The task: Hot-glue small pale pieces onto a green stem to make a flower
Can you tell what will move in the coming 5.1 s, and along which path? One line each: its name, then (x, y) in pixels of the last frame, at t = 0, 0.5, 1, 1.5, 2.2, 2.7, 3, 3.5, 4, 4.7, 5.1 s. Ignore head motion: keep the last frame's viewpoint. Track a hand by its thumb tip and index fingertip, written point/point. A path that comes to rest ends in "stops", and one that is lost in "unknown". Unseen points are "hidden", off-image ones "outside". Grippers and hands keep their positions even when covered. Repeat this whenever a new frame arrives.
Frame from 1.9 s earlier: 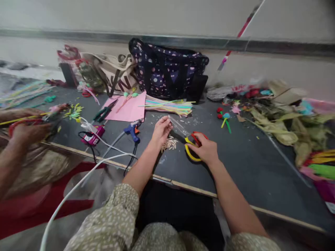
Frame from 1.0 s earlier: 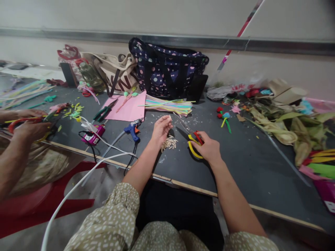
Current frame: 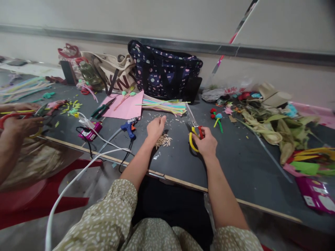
red and yellow scissors: (195, 131) (196, 130) (196, 129) (195, 129) (183, 136) stops
left hand: (165, 117)/(164, 124) (167, 120)/(168, 122) (177, 120)/(179, 122) (177, 118)/(176, 120) (166, 114)/(164, 114) stops
right hand: (192, 131)/(199, 130) (193, 131)/(199, 129) (193, 131)/(199, 129) (192, 131)/(198, 128) (182, 139)/(187, 132) stops

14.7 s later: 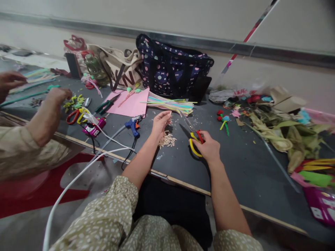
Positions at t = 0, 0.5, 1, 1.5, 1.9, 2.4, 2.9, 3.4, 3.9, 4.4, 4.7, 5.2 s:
red and yellow scissors: (194, 137) (197, 140) (198, 140) (209, 155) (204, 155) (206, 148) stops
left hand: (171, 114)/(170, 112) (163, 137)/(165, 136) (158, 143)/(162, 140) (156, 144)/(159, 141) (161, 133)/(159, 140) (155, 120)/(156, 115) (150, 117)/(152, 123) (153, 119)/(152, 115) (153, 120)/(153, 116) (156, 121)/(155, 116) stops
right hand: (192, 138)/(198, 133) (195, 139)/(199, 135) (195, 138)/(201, 134) (207, 152)/(212, 149) (206, 148)/(211, 152) (191, 113)/(191, 114) (195, 106)/(195, 108) (185, 106)/(185, 106) (173, 107)/(173, 107) (176, 105)/(176, 106) (176, 106)/(175, 107) (180, 107)/(177, 107)

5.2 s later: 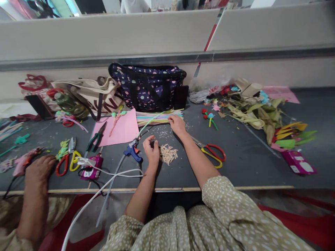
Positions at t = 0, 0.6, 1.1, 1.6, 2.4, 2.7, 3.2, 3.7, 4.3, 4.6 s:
yellow-green pipe cleaner: hidden hidden hidden (163, 122) (165, 122) (166, 121) (170, 122) (190, 115) (211, 119) (171, 166)
left hand: (156, 141)/(153, 138) (148, 141)/(149, 139) (149, 141)/(149, 139) (148, 140)/(148, 138) (148, 140)/(146, 137) (162, 132)/(162, 127) (164, 122)/(165, 123) (163, 122)/(164, 122) (196, 159)/(189, 138) (165, 173)/(166, 169)
right hand: (170, 119)/(168, 119) (181, 119)/(180, 119) (184, 118)/(183, 117) (180, 123)/(181, 125) (183, 121)/(182, 122) (182, 122)/(181, 123) (186, 119)/(184, 120) (216, 111)/(215, 112) (250, 128)/(250, 131) (201, 150)/(202, 151)

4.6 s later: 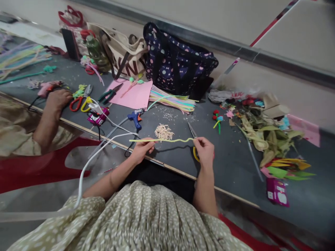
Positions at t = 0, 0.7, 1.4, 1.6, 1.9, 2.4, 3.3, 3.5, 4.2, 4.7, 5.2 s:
yellow-green pipe cleaner: (162, 141) (154, 138) (176, 145) (176, 145) (170, 143) (171, 145) (173, 148) (177, 150) (182, 143) (179, 145) (180, 148)
left hand: (155, 142)/(157, 141) (156, 148)/(161, 147) (176, 147)/(178, 151) (178, 149)/(177, 153) (175, 143)/(174, 148) (175, 146)/(175, 146) (176, 149)/(178, 150) (176, 155)/(174, 156) (157, 154)/(155, 155) (168, 140)/(169, 141) (182, 150)/(180, 151)
right hand: (195, 140)/(195, 141) (181, 135)/(182, 138) (180, 142)/(180, 142) (181, 139)/(181, 142) (188, 137)/(192, 131) (186, 137)/(181, 135) (190, 136)/(187, 135) (193, 136)/(189, 135) (209, 134)/(203, 134) (203, 134)/(197, 135) (198, 135)/(193, 132)

